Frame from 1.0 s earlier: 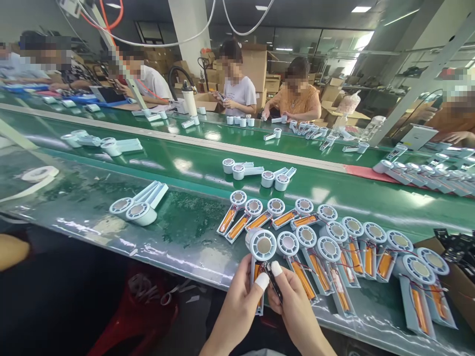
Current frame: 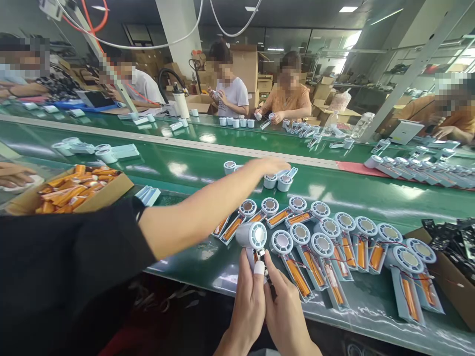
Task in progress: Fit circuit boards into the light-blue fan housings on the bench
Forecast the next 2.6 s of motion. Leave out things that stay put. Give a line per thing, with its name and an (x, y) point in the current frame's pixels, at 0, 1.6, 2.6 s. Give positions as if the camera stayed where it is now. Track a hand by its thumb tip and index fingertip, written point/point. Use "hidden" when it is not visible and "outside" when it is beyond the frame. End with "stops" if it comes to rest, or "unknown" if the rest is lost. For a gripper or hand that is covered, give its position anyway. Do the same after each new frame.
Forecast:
black circuit board: (269, 277) hidden (254, 268)
right hand: (267, 279)/(264, 250) (429, 237)/(434, 229) (465, 236)/(450, 224)

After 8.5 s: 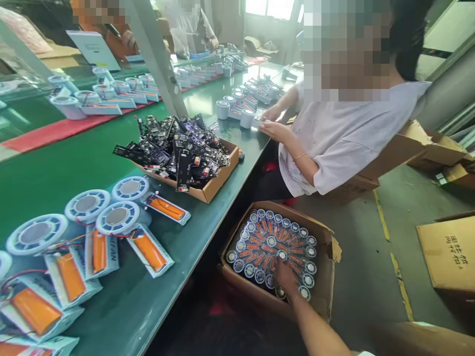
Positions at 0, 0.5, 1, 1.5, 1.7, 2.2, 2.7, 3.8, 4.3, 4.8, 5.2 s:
right hand: (272, 267)/(275, 262) (252, 290)/(255, 286) unknown

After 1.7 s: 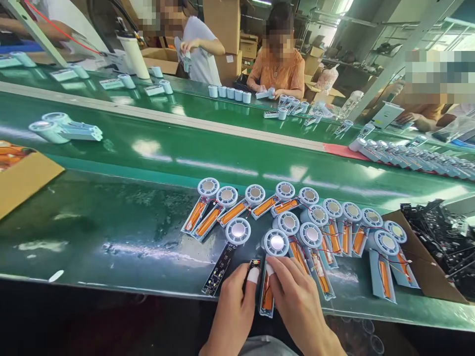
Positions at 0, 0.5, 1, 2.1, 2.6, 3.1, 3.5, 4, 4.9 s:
left hand: (255, 271)/(260, 279) (263, 267)/(262, 276) (255, 276)/(260, 284) (255, 278)/(266, 283) (257, 276)/(266, 273) (242, 286)/(262, 260) (241, 289)/(259, 272) (248, 283)/(257, 288) (251, 276)/(253, 264)
right hand: (272, 270)/(261, 261) (273, 273)/(262, 268) (279, 279)/(265, 267) (275, 268)/(267, 269) (286, 277)/(278, 265) (297, 272)/(285, 267) (266, 273)/(263, 270) (268, 270)/(260, 275) (271, 272)/(260, 266)

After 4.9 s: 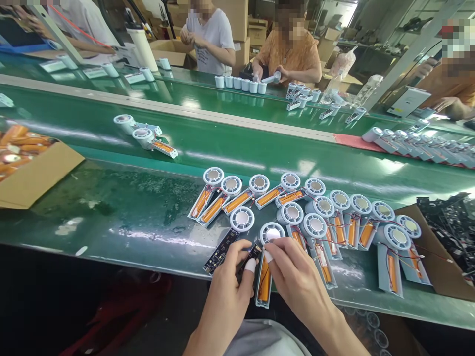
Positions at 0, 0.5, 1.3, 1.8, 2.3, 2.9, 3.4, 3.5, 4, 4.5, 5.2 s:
black circuit board: (249, 261) (249, 270) (244, 274) (241, 268) (249, 267) (247, 272) (248, 273) (248, 271) (246, 273) (242, 270) (268, 294)
left hand: (252, 259)/(255, 249) (249, 270)/(260, 254) (252, 268)/(264, 259) (245, 270)/(252, 245) (240, 285)/(264, 263) (248, 273)/(256, 259) (247, 275)/(258, 260) (247, 273)/(258, 259) (251, 271)/(259, 261) (250, 269)/(260, 262) unknown
right hand: (272, 257)/(261, 251) (273, 256)/(264, 262) (268, 257)/(257, 258) (290, 278)/(274, 263) (266, 257)/(263, 254) (272, 261)/(261, 261) (269, 260)/(258, 264) (268, 259)/(257, 262) (262, 265)/(256, 264) (264, 269)/(259, 268) (266, 270)/(261, 263)

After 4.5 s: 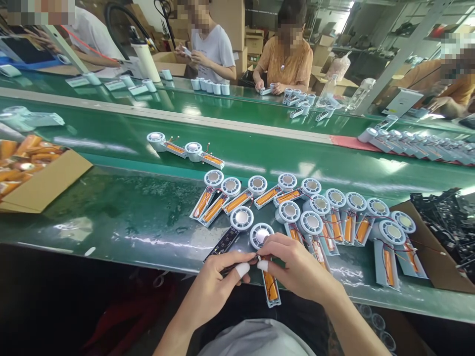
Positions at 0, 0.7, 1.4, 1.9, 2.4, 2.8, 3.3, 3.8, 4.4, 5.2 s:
light-blue fan housing: (266, 258) (264, 258) (263, 258) (259, 253) (256, 247) (261, 249) (266, 251) (266, 252) (266, 244) (274, 246)
black circuit board: (241, 265) (266, 287) (277, 270) (284, 266) (273, 279) (275, 288) (285, 286) (281, 282) (277, 264) (278, 268)
right hand: (262, 263)/(257, 263) (263, 264)/(259, 259) (274, 265)/(269, 265) (278, 271)/(275, 256) (273, 283)/(270, 285) (267, 270)/(271, 309) (285, 255)/(280, 292) (278, 264)/(273, 283) (278, 276)/(277, 247) (283, 291)/(281, 248)

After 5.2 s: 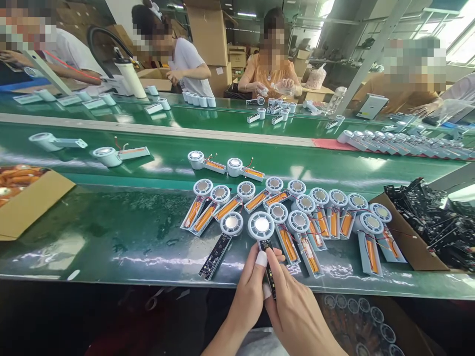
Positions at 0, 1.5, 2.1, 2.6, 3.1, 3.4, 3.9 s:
black circuit board: (269, 267) (266, 258) stops
left hand: (263, 249)/(272, 245) (232, 259)/(230, 248) (223, 263)/(224, 253) (223, 265)/(225, 249) (223, 260)/(228, 247) (222, 262)/(227, 247) (219, 265)/(223, 248)
right hand: (275, 290)/(269, 247) (273, 271)/(269, 245) (268, 278)/(263, 256) (261, 274)/(263, 247) (263, 270)/(263, 246) stops

